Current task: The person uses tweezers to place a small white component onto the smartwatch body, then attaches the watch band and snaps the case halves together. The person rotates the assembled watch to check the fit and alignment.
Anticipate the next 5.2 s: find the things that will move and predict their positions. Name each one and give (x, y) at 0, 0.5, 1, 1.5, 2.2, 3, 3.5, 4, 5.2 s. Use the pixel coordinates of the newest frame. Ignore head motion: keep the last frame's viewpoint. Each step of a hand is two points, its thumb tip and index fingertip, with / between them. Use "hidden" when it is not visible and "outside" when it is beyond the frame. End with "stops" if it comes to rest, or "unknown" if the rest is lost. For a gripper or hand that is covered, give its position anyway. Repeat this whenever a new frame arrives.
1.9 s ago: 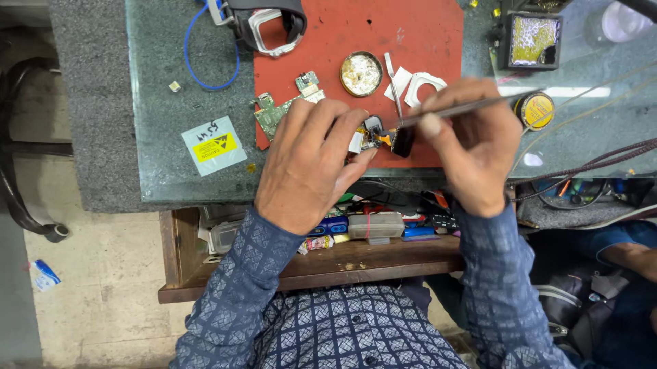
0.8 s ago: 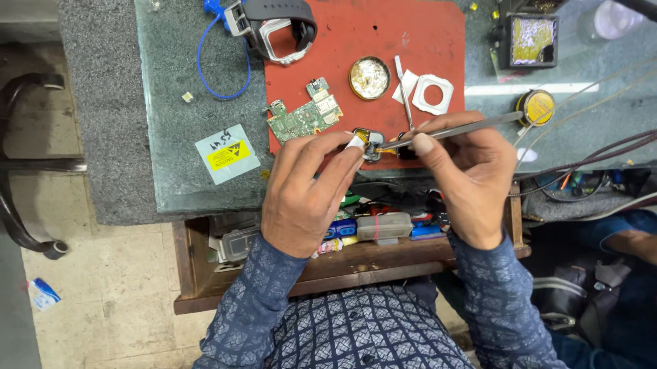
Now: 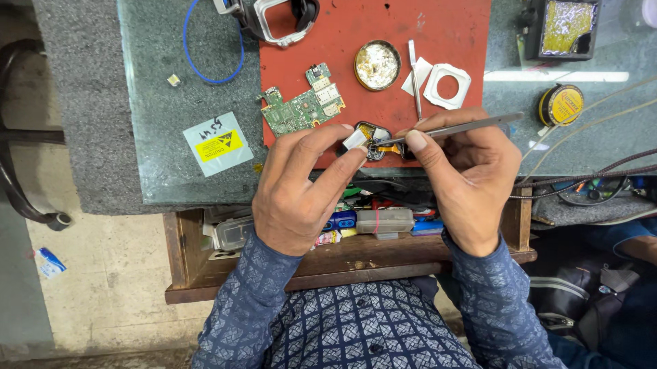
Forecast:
metal tweezers: (448, 130) (448, 138) (448, 134) (450, 132) (448, 122) (449, 116) (450, 116) (454, 111) (454, 101)
left hand: (350, 169)/(359, 148) (360, 171)/(364, 156) (367, 165)/(363, 147) (369, 161)/(372, 129) (367, 161)/(370, 132) (367, 162)/(370, 128) (366, 159)/(371, 127) (369, 158)/(377, 123) (370, 156)/(378, 121)
right hand: (414, 137)/(427, 126) (413, 143)/(427, 133) (413, 140)/(425, 130) (414, 137)/(427, 129) (415, 133)/(424, 126) (415, 127)/(425, 122) (412, 132)/(420, 128) (417, 124)/(428, 114) (416, 120)/(420, 116)

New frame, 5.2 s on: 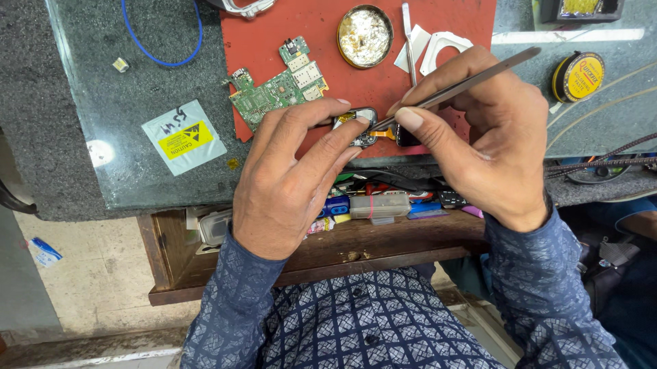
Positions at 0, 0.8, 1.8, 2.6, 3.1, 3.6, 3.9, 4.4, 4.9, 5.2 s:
metal tweezers: (456, 89) (443, 94) (452, 116) (452, 125) (452, 135) (454, 127) (451, 121) (454, 121) (455, 124) (452, 127)
right hand: (407, 113)/(413, 108) (398, 115)/(403, 107) (406, 129)/(418, 115) (409, 129)/(425, 125) (408, 135)/(422, 135) (413, 135)/(427, 122) (410, 131)/(420, 121) (410, 125)/(425, 116) (415, 127)/(424, 124) (411, 130)/(422, 127)

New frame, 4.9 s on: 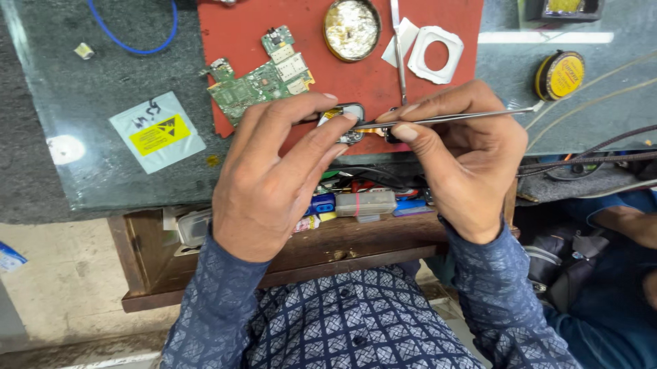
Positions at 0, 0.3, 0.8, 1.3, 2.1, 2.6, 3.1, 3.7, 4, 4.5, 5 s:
metal tweezers: (445, 118) (441, 121) (441, 125) (445, 120) (450, 122) (444, 121) (442, 117) (444, 120) (443, 123) (439, 140) (440, 143)
left hand: (336, 153)/(350, 111) (337, 152)/(346, 109) (338, 152)/(346, 115) (339, 154)/(347, 121) (337, 155)/(349, 116) (337, 155)/(349, 116) (334, 157)/(342, 124) (326, 161)/(344, 132) (328, 158)/(346, 130) (323, 158)/(346, 130) (321, 160)/(348, 127)
right hand: (404, 121)/(413, 119) (400, 124)/(411, 121) (399, 127)/(414, 126) (401, 125)/(414, 119) (400, 132)/(414, 115) (401, 127)/(409, 116) (401, 125)/(412, 117) (401, 126)/(415, 115) (401, 125)/(414, 118) (404, 138)/(411, 131) (403, 140)/(413, 129)

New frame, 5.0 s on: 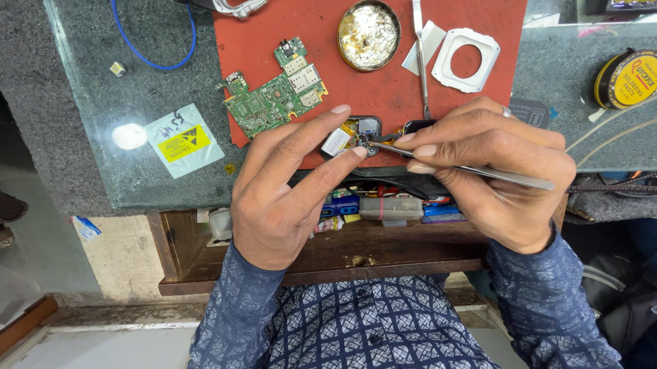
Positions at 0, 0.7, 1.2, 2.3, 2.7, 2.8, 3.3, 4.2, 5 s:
metal tweezers: (462, 166) (463, 168) (466, 169) (462, 154) (461, 153) (461, 153) (466, 148) (475, 148) (479, 149)
left hand: (335, 175)/(361, 145) (336, 175)/(363, 144) (335, 175)/(362, 144) (339, 172)/(355, 151) (338, 172)/(354, 152) (338, 172)/(354, 152) (341, 173)/(354, 152) (347, 174)/(366, 149) (350, 173)/(371, 143)
right hand: (422, 160)/(430, 151) (422, 163)/(431, 153) (424, 161)/(436, 152) (414, 150)/(435, 144) (413, 149)/(431, 146) (413, 149)/(432, 146) (417, 148)/(431, 143) (426, 149)/(437, 149) (428, 151)/(445, 149)

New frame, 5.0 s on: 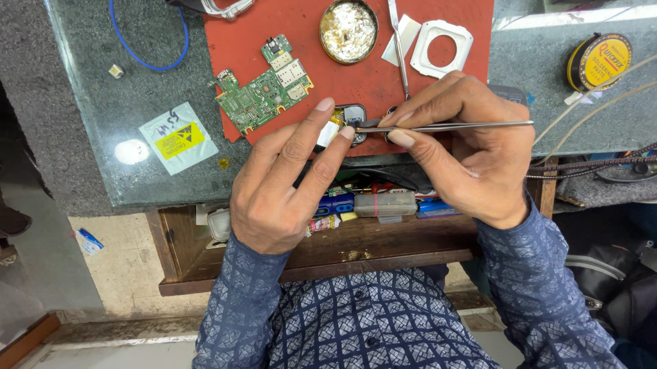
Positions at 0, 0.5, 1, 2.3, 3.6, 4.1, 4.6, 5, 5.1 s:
metal tweezers: (446, 127) (445, 128) (472, 125) (443, 148) (472, 145) (483, 146) (471, 142) (543, 200) (586, 221)
smartwatch body with attached black screen: (345, 124) (346, 125) (344, 129) (344, 135) (347, 139) (344, 133) (336, 134) stops
left hand: (329, 158)/(346, 128) (331, 152)/(337, 135) (329, 162)/(330, 124) (353, 169)/(331, 131) (351, 182)/(343, 137) (341, 177)/(341, 155) (201, 231)/(183, 218) (192, 241)/(184, 229) (248, 253)/(244, 241)
right hand: (400, 132)/(416, 129) (400, 133)/(416, 134) (423, 128)/(448, 115) (398, 150)/(415, 149) (427, 151)/(447, 136) (433, 151)/(453, 133) (426, 135)/(454, 123) (494, 179)/(525, 173) (523, 188)/(552, 191)

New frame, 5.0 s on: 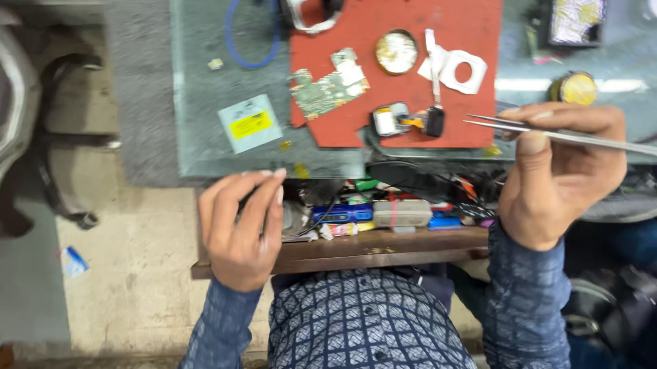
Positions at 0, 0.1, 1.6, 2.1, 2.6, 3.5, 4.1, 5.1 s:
metal tweezers: (563, 135) (591, 155) (555, 126) (463, 119) (466, 147) (441, 193) (429, 200) hidden
smartwatch body with attached black screen: (391, 120) (391, 120) (391, 120) (402, 124) (412, 151) (403, 193) (393, 191) (399, 206)
left hand: (275, 191)/(277, 174) (315, 209)/(319, 193) (384, 139)/(381, 95) (403, 135)/(410, 84) (411, 167)/(411, 117) (393, 202)/(397, 158) (394, 193)/(395, 165) (400, 204)/(404, 189)
right hand: (529, 122)/(548, 123) (546, 136)/(565, 142) (524, 134)/(507, 131) (439, 141)/(450, 90) (433, 163)/(441, 122) (410, 208)/(417, 164) (411, 206)/(426, 165) (423, 204)/(430, 185)

